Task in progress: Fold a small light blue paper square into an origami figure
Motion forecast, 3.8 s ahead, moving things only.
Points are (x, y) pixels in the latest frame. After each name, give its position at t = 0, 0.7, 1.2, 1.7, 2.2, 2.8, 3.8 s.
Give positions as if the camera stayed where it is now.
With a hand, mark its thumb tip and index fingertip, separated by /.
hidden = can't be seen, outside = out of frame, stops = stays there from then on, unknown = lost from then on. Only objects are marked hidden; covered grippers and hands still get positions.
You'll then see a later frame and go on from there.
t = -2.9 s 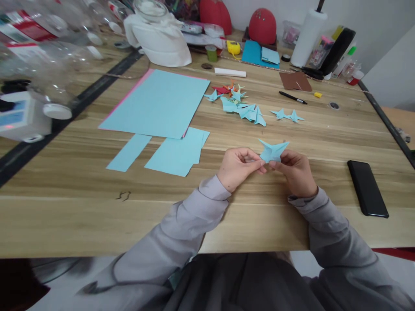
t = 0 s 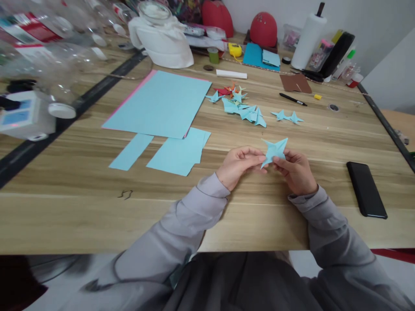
light blue origami figure: (274, 151) (268, 158) (264, 158) (263, 155) (262, 153) stops
left hand: (270, 160)/(263, 156) (272, 164)/(271, 156) (271, 171)/(270, 161) (270, 163)/(268, 160) (271, 159)/(268, 159) (269, 162)/(266, 155) (265, 159)/(263, 157)
right hand: (271, 160)/(273, 157) (272, 157)/(279, 157) (269, 163)/(272, 160) (270, 161)/(272, 159) (268, 164)/(269, 160) (268, 161)/(269, 162) (263, 166)/(266, 162)

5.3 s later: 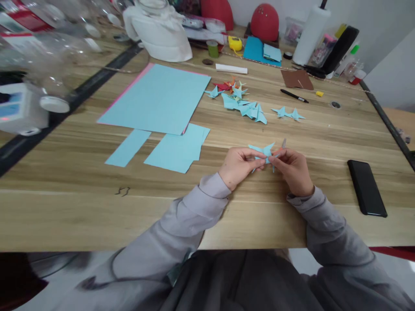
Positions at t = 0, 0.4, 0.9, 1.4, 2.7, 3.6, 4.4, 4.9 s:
right hand: (266, 159)/(274, 160) (266, 160)/(275, 160) (267, 158)/(275, 160) (267, 159)/(275, 160) (266, 161)/(274, 159) (266, 163)/(272, 151) (272, 159)/(272, 151) (274, 155)/(274, 149)

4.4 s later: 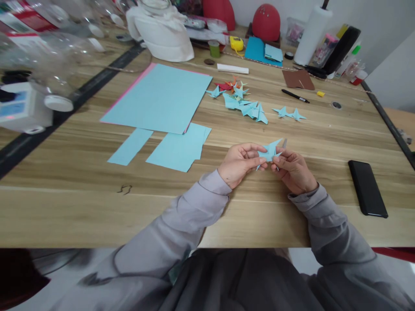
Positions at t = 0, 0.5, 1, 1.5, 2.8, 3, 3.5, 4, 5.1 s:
light blue origami figure: (270, 152) (268, 151) (268, 151) (269, 150) (266, 148) (265, 147) (265, 145) (267, 146) (268, 147)
right hand: (273, 159)/(273, 151) (275, 155)/(275, 149) (272, 158)/(275, 148) (276, 153)/(279, 145) (264, 163)/(268, 159) (266, 162)/(268, 160) (266, 161)/(268, 160) (268, 160)/(273, 159) (270, 158)/(275, 159)

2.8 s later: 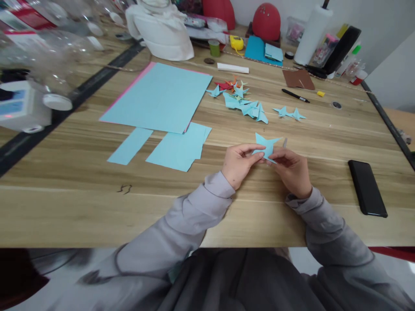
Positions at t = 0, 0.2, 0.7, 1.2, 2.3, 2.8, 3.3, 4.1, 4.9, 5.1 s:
right hand: (265, 163)/(268, 159) (266, 162)/(268, 160) (267, 160)/(268, 160) (269, 160)/(273, 159) (270, 158)/(275, 159) (269, 159)/(276, 159) (271, 157)/(277, 157) (269, 158)/(275, 158) stops

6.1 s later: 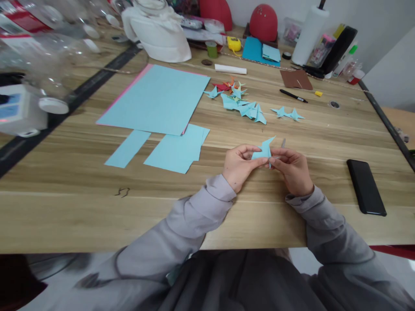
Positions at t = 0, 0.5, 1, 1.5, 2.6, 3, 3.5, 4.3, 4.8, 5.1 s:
light blue origami figure: (264, 151) (265, 151) (258, 143) (260, 145) (266, 151) (262, 150) (260, 149) (268, 153) (265, 151) (264, 151)
left hand: (272, 159)/(260, 152) (271, 157)/(261, 152) (263, 148)/(253, 145) (265, 150)/(255, 146) (266, 151)/(253, 138) (264, 151)/(251, 137) (266, 153)/(255, 141) (268, 160)/(269, 153) (267, 158)/(268, 152) (269, 156)/(268, 155)
right hand: (268, 160)/(270, 153) (274, 153)/(271, 150) (264, 162)/(266, 157) (265, 160)/(268, 162) (272, 154)/(275, 162) (278, 154)/(282, 131) (271, 157)/(263, 153) (285, 148)/(274, 147) (270, 158)/(272, 152) (266, 159)/(271, 153)

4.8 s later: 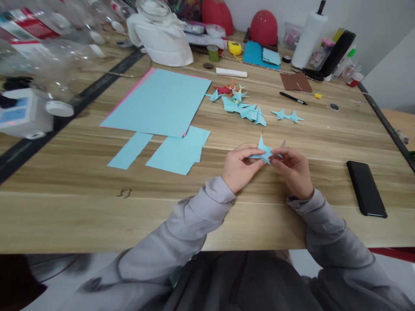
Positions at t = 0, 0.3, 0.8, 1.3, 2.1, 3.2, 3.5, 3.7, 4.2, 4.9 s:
light blue origami figure: (265, 153) (264, 153) (263, 152) (263, 155) (261, 157) (266, 172) (268, 165) (266, 164) (268, 157) (271, 156)
left hand: (267, 160)/(268, 154) (269, 158)/(268, 156) (268, 156)/(266, 157) (268, 157)/(261, 158) (268, 158)/(262, 154) (270, 166)/(269, 169) (273, 167)/(269, 161) (272, 166)/(266, 160) (272, 161)/(264, 156) (271, 155)/(263, 157)
right hand: (270, 160)/(271, 154) (266, 161)/(271, 155) (268, 159)/(271, 159) (275, 152)/(271, 163) (264, 163)/(268, 167) (267, 162)/(273, 169) (272, 156)/(277, 166) (271, 157)/(275, 163) (265, 163)/(272, 166) (271, 158)/(277, 166)

